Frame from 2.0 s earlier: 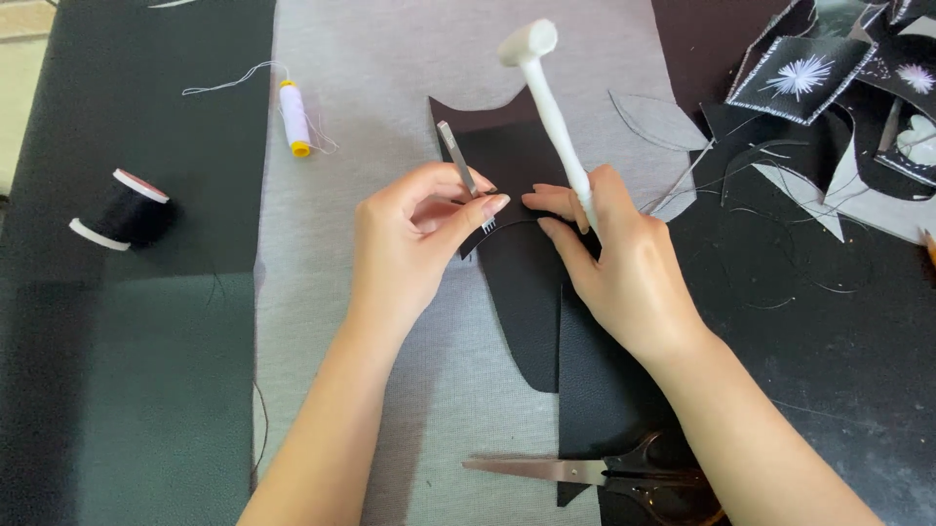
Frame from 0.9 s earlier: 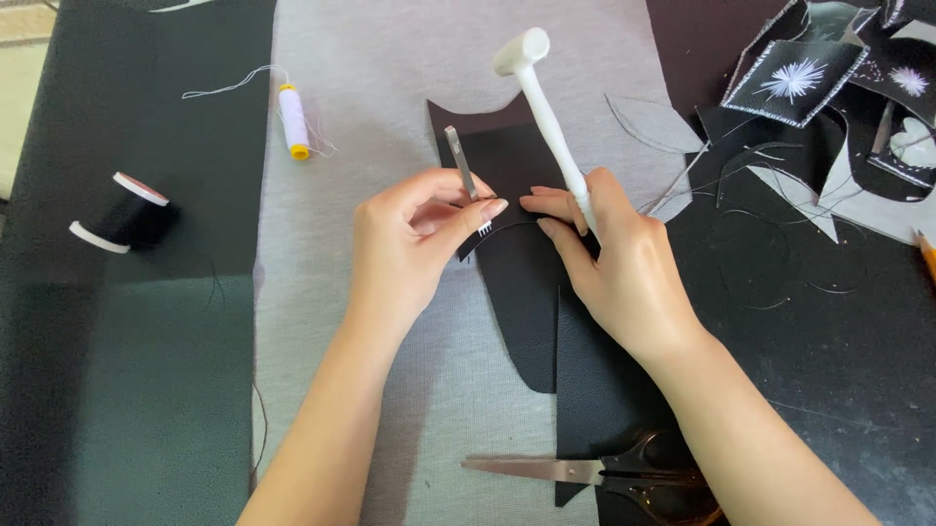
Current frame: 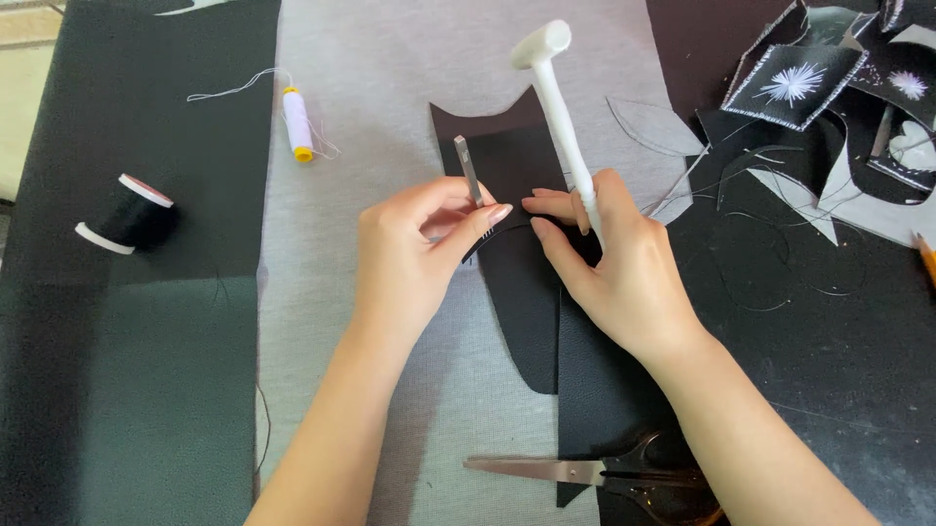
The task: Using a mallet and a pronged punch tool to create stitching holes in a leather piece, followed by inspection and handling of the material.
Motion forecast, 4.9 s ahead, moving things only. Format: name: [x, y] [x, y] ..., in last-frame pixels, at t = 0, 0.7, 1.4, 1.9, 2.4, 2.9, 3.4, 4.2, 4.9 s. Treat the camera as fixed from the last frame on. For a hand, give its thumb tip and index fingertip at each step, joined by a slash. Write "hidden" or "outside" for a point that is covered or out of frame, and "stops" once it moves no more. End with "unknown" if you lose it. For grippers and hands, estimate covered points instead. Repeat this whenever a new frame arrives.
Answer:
white mallet: [562, 123] [571, 118] [545, 137] [544, 137] [547, 135] [608, 111] [889, 47] outside [589, 178]
metal pronged punch: [474, 186] [464, 179] [447, 177] [452, 177] [457, 177] [476, 179] [491, 198] [488, 194] [492, 201]
left hand: [502, 211]/[491, 211] [495, 206]/[490, 206] [481, 192]/[474, 195] [485, 194]/[481, 191] [489, 196]/[487, 197] [502, 207]/[494, 208] [506, 215]/[489, 231] stops
right hand: [543, 227]/[579, 226] [546, 219]/[591, 231] [546, 223]/[584, 233] [548, 224]/[583, 231] [547, 225]/[579, 228] [622, 193]/[575, 198] outside/[836, 190] [888, 227]/[802, 252] [671, 255]/[677, 326]

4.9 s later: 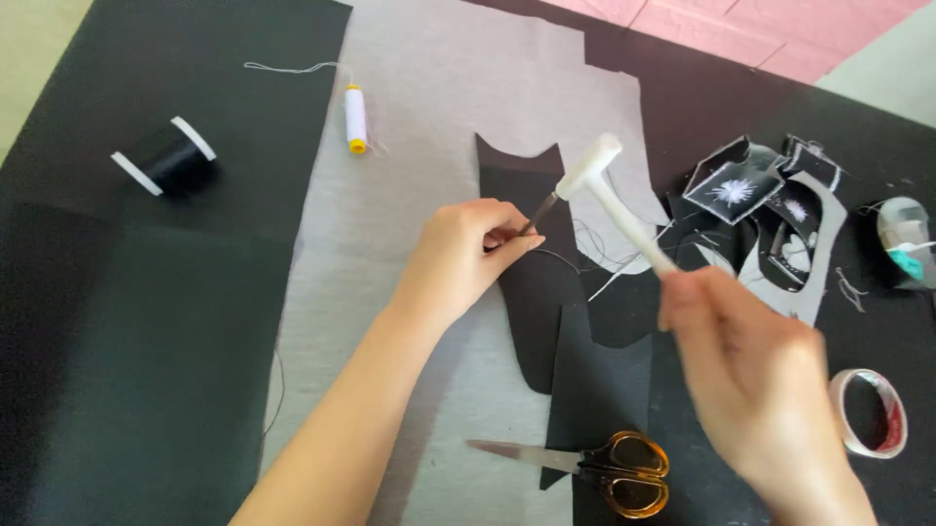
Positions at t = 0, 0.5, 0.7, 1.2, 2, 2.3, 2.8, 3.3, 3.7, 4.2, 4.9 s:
white mallet: [626, 222] [636, 219] [637, 226] [643, 231] [626, 231] [630, 234] [736, 216] [803, 220] [678, 229] [633, 240] [688, 187]
right hand: [680, 286]/[672, 340] [687, 287]/[678, 344] [678, 307]/[666, 341] [677, 315]/[661, 330] [708, 298]/[692, 342] [679, 305]/[669, 352] [754, 309]/[719, 331] [807, 319]/[753, 328] [733, 309]/[690, 340] [684, 311]/[674, 357] [655, 231]/[631, 232]

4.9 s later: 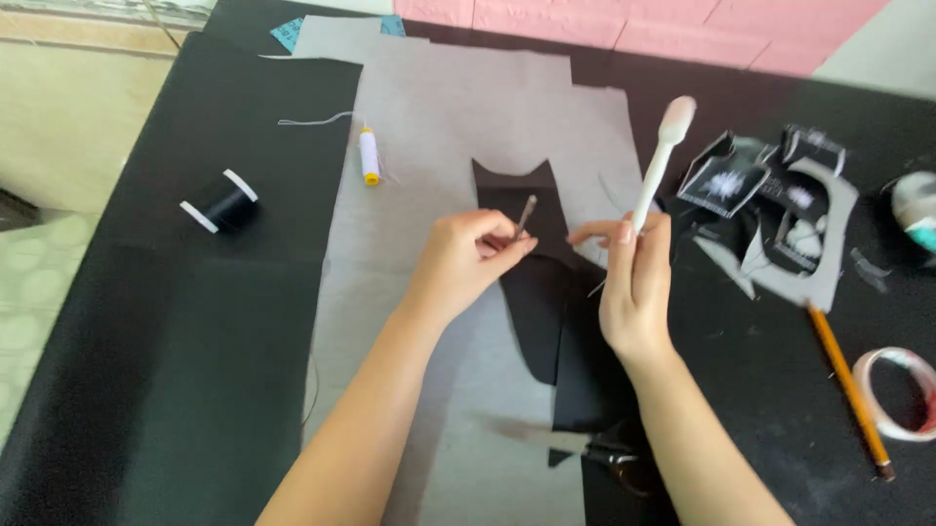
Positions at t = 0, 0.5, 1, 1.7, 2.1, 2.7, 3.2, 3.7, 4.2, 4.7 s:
white mallet: [652, 181] [591, 193] [583, 190] [595, 183] [600, 182] [612, 182] [624, 191] [620, 181] [576, 191] [576, 187]
metal pronged punch: [521, 225] [498, 209] [473, 195] [474, 194] [494, 204] [514, 225] [527, 237] [480, 200] [499, 207] [506, 216]
left hand: [525, 248]/[522, 245] [523, 228]/[514, 221] [505, 200]/[492, 201] [502, 200]/[492, 197] [522, 212]/[511, 210] [539, 239]/[535, 232] [553, 255]/[549, 245] [509, 210]/[503, 205] [517, 218]/[516, 217] [517, 227]/[512, 231]
right hand: [627, 223]/[609, 227] [557, 260]/[581, 262] [555, 257]/[581, 258] [561, 250]/[591, 253] [555, 263]/[593, 251] [573, 244]/[601, 249] [551, 247]/[600, 244] [554, 253]/[599, 244] [546, 255]/[578, 265] [547, 254]/[577, 261]

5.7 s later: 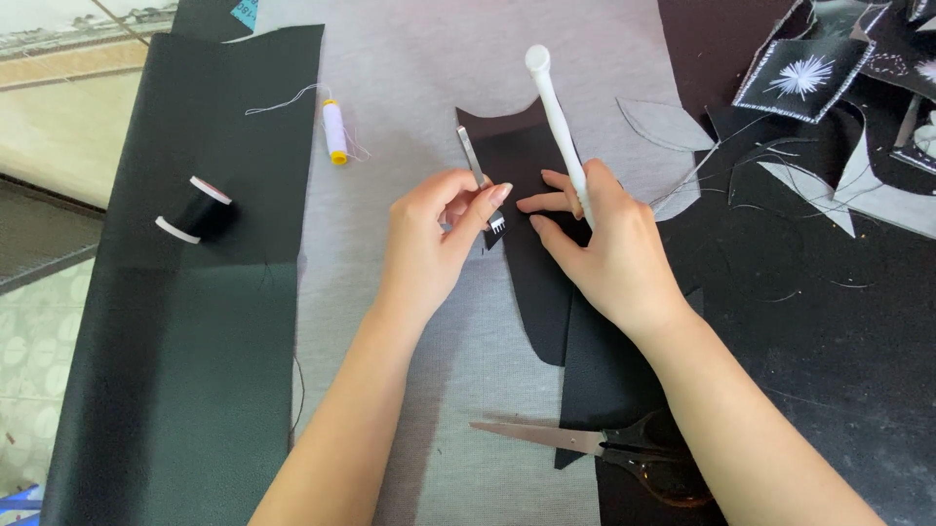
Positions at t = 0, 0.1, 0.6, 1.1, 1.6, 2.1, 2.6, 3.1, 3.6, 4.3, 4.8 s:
white mallet: [559, 126] [559, 126] [558, 126] [557, 125] [558, 126] [559, 126] [558, 126] [559, 125] [559, 125] [614, 96] [561, 98]
metal pronged punch: [481, 180] [480, 180] [478, 182] [480, 184] [480, 189] [477, 186] [477, 187] [476, 187] [478, 189] [485, 184] [498, 194]
left hand: [494, 190]/[492, 197] [494, 191]/[492, 198] [497, 195]/[495, 200] [494, 199]/[492, 201] [495, 204]/[493, 206] [497, 201]/[496, 203] [499, 201]/[500, 202] [499, 201]/[498, 202] [499, 202]/[497, 202] [499, 198]/[492, 208] [511, 208]/[486, 233]
right hand: [536, 219]/[567, 225] [538, 219]/[566, 224] [538, 220]/[566, 225] [537, 220]/[566, 223] [537, 221]/[566, 223] [537, 221]/[566, 224] [539, 221]/[567, 223] [539, 220]/[567, 226] [538, 219]/[566, 224] [645, 152]/[586, 180] [668, 170]/[608, 200]

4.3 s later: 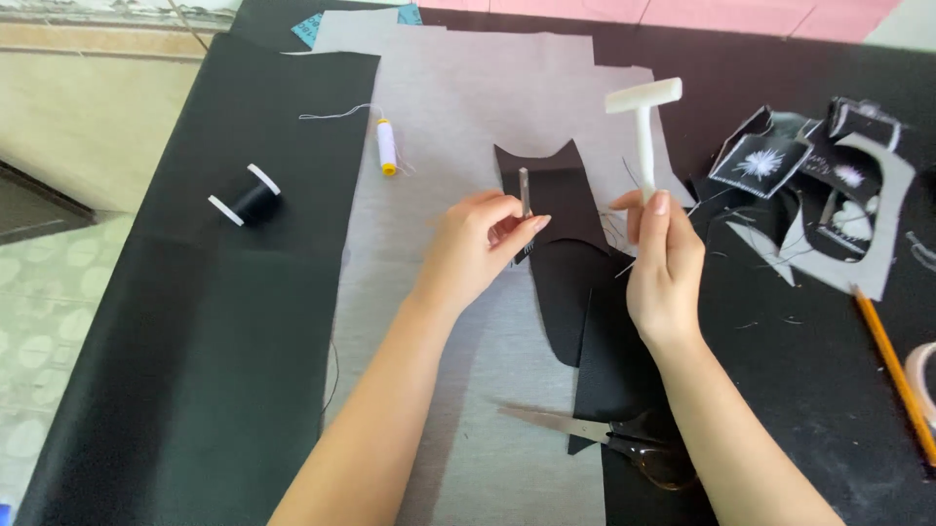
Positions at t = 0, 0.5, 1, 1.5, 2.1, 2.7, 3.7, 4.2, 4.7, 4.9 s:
white mallet: [646, 153] [648, 145] [671, 159] [694, 143] [702, 148] [602, 217] [683, 181] [667, 189] [675, 191] [639, 207]
metal pronged punch: [526, 207] [538, 216] [541, 218] stops
left hand: [538, 220]/[528, 228] [547, 229]/[521, 248] [549, 231]/[523, 249] [543, 237]/[534, 241] [541, 238]/[535, 243] [543, 240]/[535, 245] [550, 237]/[522, 254] stops
right hand: [668, 196]/[613, 214] [727, 198]/[665, 220] [735, 224]/[683, 252] [771, 220]/[715, 267] [756, 224]/[706, 280] [659, 260]/[653, 316] [724, 249]/[696, 300] [721, 264]/[683, 314] [737, 263]/[700, 312] [692, 262]/[687, 308]

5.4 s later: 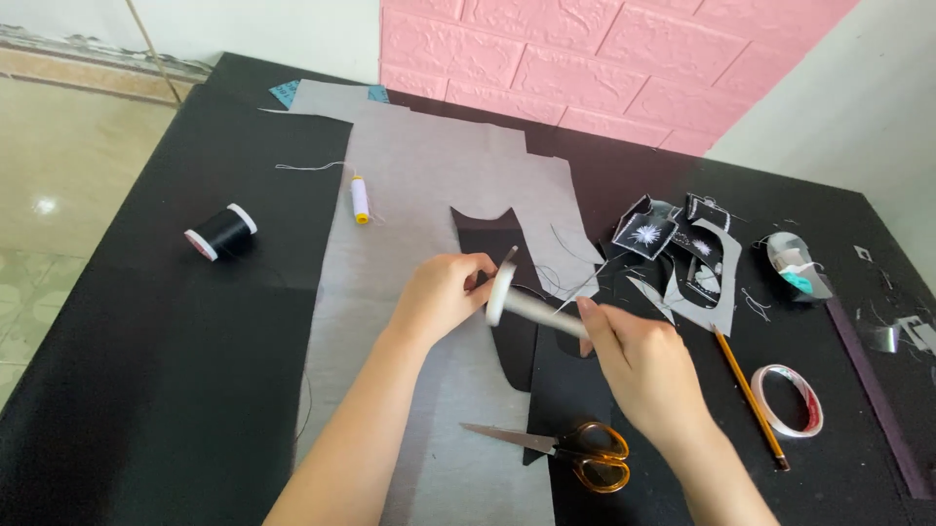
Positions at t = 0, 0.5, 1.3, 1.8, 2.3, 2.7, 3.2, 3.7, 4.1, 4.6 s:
white mallet: [544, 314] [621, 254] [557, 268] [586, 251] [594, 250] [591, 254] [611, 240] [545, 244] [523, 248] [522, 250]
metal pronged punch: [500, 269] [498, 270] [497, 272] [498, 272] [498, 271] [498, 272] [496, 274] [488, 260] [472, 256] [461, 255]
left hand: [498, 283]/[490, 290] [507, 281]/[486, 290] [507, 281]/[487, 293] [506, 283]/[485, 294] [507, 282]/[486, 292] [507, 283]/[487, 292] [497, 284]/[490, 285] [495, 277]/[485, 279] [485, 264]/[475, 279] [478, 256]/[471, 274]
right hand: [586, 308]/[593, 363] [654, 317]/[618, 312] [596, 323]/[586, 326] [609, 315]/[603, 320] [617, 318]/[602, 313] [621, 316]/[603, 311] [627, 299]/[602, 309] [509, 300]/[527, 302] [514, 302]/[528, 309] [511, 302]/[527, 312]

